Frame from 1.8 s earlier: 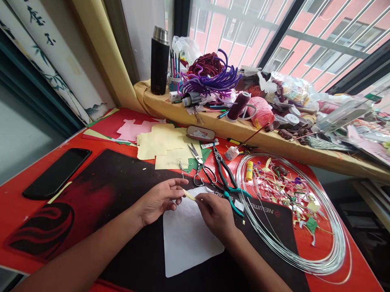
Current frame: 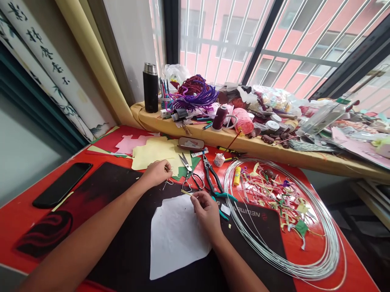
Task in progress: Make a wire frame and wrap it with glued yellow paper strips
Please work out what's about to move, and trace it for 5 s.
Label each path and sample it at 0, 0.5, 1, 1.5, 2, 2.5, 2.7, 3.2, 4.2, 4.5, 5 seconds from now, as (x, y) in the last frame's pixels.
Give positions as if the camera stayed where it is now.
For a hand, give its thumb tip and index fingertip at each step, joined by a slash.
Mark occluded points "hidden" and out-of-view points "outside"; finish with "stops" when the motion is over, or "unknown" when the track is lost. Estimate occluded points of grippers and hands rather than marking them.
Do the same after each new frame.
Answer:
yellow paper strip: (187, 193) (192, 186) (186, 193) (187, 192) (188, 192) (187, 194) (186, 193) (185, 196) (186, 195) (187, 198) (189, 199)
small wire frame: (167, 181) (181, 190) (177, 196) (180, 198) (180, 198) (179, 199) (178, 199) (178, 201) (182, 200) (183, 200) (184, 204)
left hand: (172, 172)/(170, 170) (180, 178)/(178, 179) (182, 184)/(182, 186) (183, 188)/(182, 187) (184, 191)/(181, 188) (185, 192)/(180, 189) (183, 190)/(178, 189) (184, 192)/(179, 191) (184, 185)/(186, 189) (186, 187)/(188, 191) (188, 190)/(190, 193)

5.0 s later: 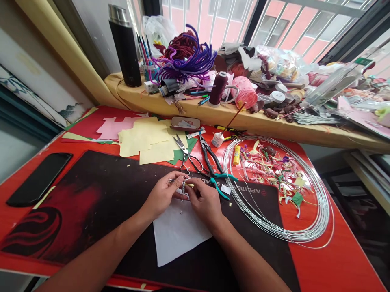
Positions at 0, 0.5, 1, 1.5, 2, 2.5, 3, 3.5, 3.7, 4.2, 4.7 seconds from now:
left hand: (185, 176)/(188, 178) (186, 176)/(188, 178) (187, 177)/(189, 178) (187, 177)/(189, 179) (180, 171)/(183, 173) (180, 172)/(183, 174) (180, 171)/(183, 174) (179, 170)/(181, 175) (179, 170)/(181, 175) (181, 172)/(184, 175) (187, 177)/(189, 180)

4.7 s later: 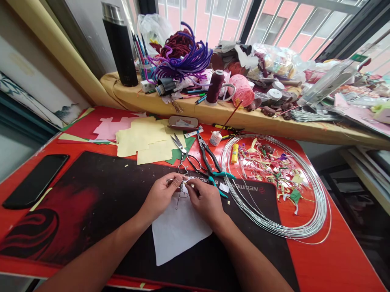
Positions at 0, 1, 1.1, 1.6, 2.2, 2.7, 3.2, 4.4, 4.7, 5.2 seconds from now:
left hand: (184, 176)/(187, 179) (185, 179)/(187, 179) (185, 180)/(188, 179) (185, 180)/(187, 181) (186, 181)/(189, 182) (186, 181)/(188, 182) (184, 179)/(186, 181) (182, 176)/(183, 176) (179, 174)/(180, 175) (181, 176)/(184, 171)

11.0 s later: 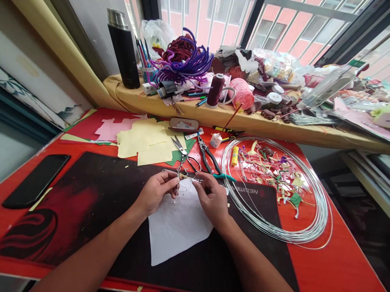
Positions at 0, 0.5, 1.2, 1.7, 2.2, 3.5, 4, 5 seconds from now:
yellow paper strip: (186, 178) (187, 180) (190, 184) (190, 185) (188, 181) (186, 176) (188, 180) (184, 184)
small wire frame: (177, 184) (182, 190) (186, 191) (186, 192) (183, 189) (177, 183) (180, 186) (177, 190)
left hand: (181, 178)/(179, 179) (186, 184)/(184, 185) (191, 190)/(187, 190) (189, 191)/(188, 191) (186, 186)/(186, 184) (180, 179)/(179, 176) (183, 180)/(181, 178) (179, 178)/(179, 174)
right hand: (195, 181)/(195, 176) (192, 184)/(189, 182) (192, 185)/(187, 184) (192, 187)/(188, 187) (192, 185)/(190, 181) (194, 180)/(193, 186) (193, 180)/(190, 187) (189, 184)/(187, 191)

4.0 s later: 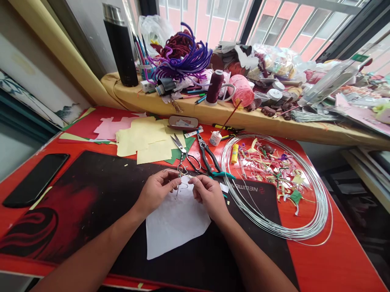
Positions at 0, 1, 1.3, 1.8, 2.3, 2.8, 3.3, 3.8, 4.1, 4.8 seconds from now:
yellow paper strip: (187, 178) (183, 182) (182, 184) (181, 185) (180, 185) (180, 187) (180, 185) (179, 187) (177, 187) (183, 187)
small wire frame: (179, 184) (177, 188) (176, 190) (174, 191) (174, 192) (173, 193) (174, 192) (173, 190) (170, 190) (178, 193)
left hand: (182, 178)/(181, 176) (178, 176)/(178, 172) (177, 179)/(179, 176) (174, 179)/(180, 173) (174, 179)/(180, 175) (172, 180)/(179, 175) (175, 179)/(180, 173) (169, 179)/(171, 181) (168, 177)/(169, 179) (177, 180)/(177, 179)
right hand: (192, 178)/(189, 185) (188, 183)/(187, 189) (187, 186)/(183, 190) (185, 187)/(183, 191) (184, 188)/(182, 193) (183, 190)/(180, 194) (184, 187)/(182, 193) (185, 187)/(184, 194) (187, 183)/(185, 190) (185, 188)/(182, 184)

